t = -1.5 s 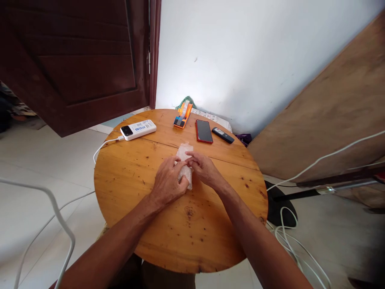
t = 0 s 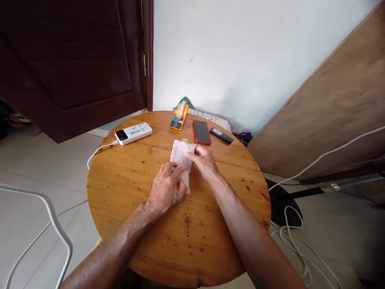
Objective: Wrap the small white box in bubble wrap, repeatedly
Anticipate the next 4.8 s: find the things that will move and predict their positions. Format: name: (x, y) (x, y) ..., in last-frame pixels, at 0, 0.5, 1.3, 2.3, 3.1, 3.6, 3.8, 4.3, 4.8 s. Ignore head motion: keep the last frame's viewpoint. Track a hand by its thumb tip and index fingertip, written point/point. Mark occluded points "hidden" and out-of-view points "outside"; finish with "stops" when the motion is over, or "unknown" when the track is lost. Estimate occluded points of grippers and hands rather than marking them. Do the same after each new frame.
clear bubble wrap sheet: (182, 161) (181, 170) (180, 184) (182, 180) (180, 179) (180, 177) stops
left hand: (177, 181)/(185, 170) (176, 178)/(172, 167) (175, 187)/(183, 176) (179, 185)/(184, 171) (179, 176)/(180, 170) (179, 169)/(181, 172) (177, 169)/(179, 170) (177, 171)/(174, 161) (177, 171)/(174, 161)
right hand: (186, 154)/(186, 152) (188, 168)/(188, 168) (189, 189)/(178, 185) (182, 184)/(181, 171) (186, 171)/(181, 172) (186, 173)/(177, 169) (187, 175)/(178, 173) (192, 177)/(184, 171) (183, 182)/(182, 165)

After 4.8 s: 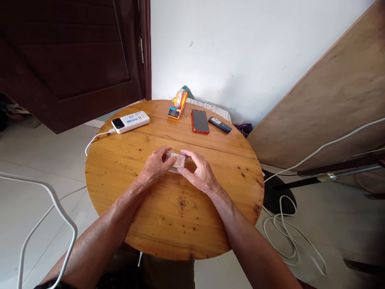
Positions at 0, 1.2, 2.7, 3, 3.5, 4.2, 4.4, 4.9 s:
right hand: (179, 168)/(178, 152) (178, 171)/(177, 152) (185, 150)/(181, 151) (181, 159)/(173, 159) (180, 169)/(174, 165) (180, 171)/(179, 150) (179, 172)/(180, 147) (178, 173)/(177, 152)

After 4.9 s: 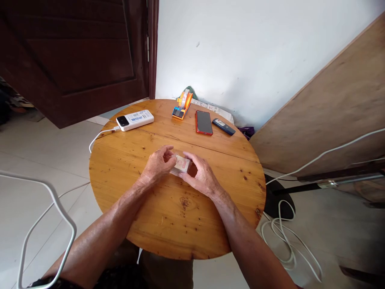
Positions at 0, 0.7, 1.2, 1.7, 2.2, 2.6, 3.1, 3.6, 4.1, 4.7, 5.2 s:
clear bubble wrap sheet: (180, 165) (179, 166) (177, 166) (178, 167) (181, 167) (184, 172) (182, 177) (176, 181) (177, 181) (186, 170) (186, 171)
small white box: (181, 164) (181, 164) (179, 165) (179, 164) (181, 167) (181, 178) (179, 187) (173, 198) (175, 195) (179, 182) (179, 181)
left hand: (175, 159)/(174, 147) (177, 158)/(174, 148) (165, 150)/(162, 144) (170, 158)/(171, 149) (183, 165)/(179, 149) (188, 168)/(186, 156) (185, 168)/(183, 168) (181, 155)/(176, 158) (182, 155)/(177, 159) (175, 152)/(169, 149) (185, 162)/(174, 163)
right hand: (181, 173)/(182, 153) (179, 173)/(181, 160) (187, 166)/(186, 160) (185, 163)/(182, 164) (194, 158)/(191, 160) (203, 153)/(200, 155) (208, 150)/(203, 150) (189, 164)/(190, 169) (194, 158)/(193, 166) (204, 153)/(204, 158) (192, 159)/(191, 159)

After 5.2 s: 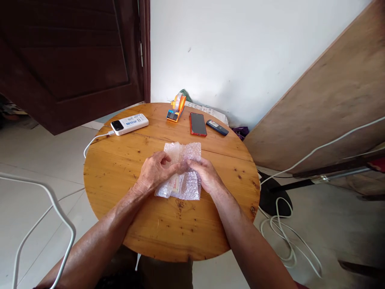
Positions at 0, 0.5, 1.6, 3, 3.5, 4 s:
clear bubble wrap sheet: (181, 172) (181, 172) (175, 159) (175, 172) (175, 175) (175, 178)
small white box: (174, 182) (174, 182) (175, 174) (175, 174) (175, 174) (215, 160)
left hand: (179, 164)/(169, 165) (174, 166)/(171, 163) (159, 146)/(155, 150) (154, 209)/(173, 191) (172, 194)/(169, 161) (178, 206)/(170, 168)
right hand: (186, 160)/(185, 160) (189, 158)/(184, 160) (192, 155)/(193, 151) (200, 157)/(199, 150) (190, 164)/(189, 153) (215, 166)/(214, 152)

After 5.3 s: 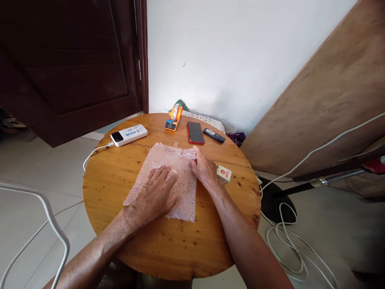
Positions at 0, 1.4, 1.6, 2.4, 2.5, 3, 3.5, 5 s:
small white box: (223, 174) (170, 174) (167, 169) (172, 174) stops
left hand: (173, 194)/(178, 179) (188, 208)/(192, 183) unknown
right hand: (194, 160)/(194, 146) (173, 180)/(172, 167) (166, 170)/(167, 168) (173, 184)/(170, 168) (174, 184)/(171, 168) (173, 185)/(172, 170) (172, 187)/(170, 165) (172, 184)/(171, 171)

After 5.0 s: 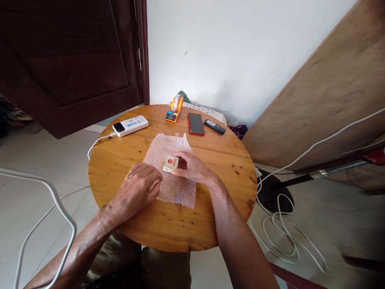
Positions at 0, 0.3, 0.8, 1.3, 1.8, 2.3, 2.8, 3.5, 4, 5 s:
clear bubble wrap sheet: (170, 169) (168, 168) (171, 159) (175, 153) (174, 154) (174, 156) (173, 156) (168, 155) (170, 154) (178, 154)
left hand: (155, 182)/(159, 185) (149, 193)/(153, 195) (157, 171)/(160, 175) (164, 153)/(164, 147) (167, 158)/(170, 152) (170, 160)/(172, 155) (169, 160)/(172, 155) (148, 153)/(144, 149) (150, 164)/(148, 165) (169, 167)/(174, 167)
right hand: (173, 171)/(172, 160) (173, 172)/(172, 160) (173, 166)/(172, 153) (180, 157)/(182, 160) (180, 158)/(183, 161) (181, 160)/(184, 163) (185, 157)/(183, 157) (168, 169)/(164, 164) (168, 169)/(165, 168) (188, 157)/(181, 144)

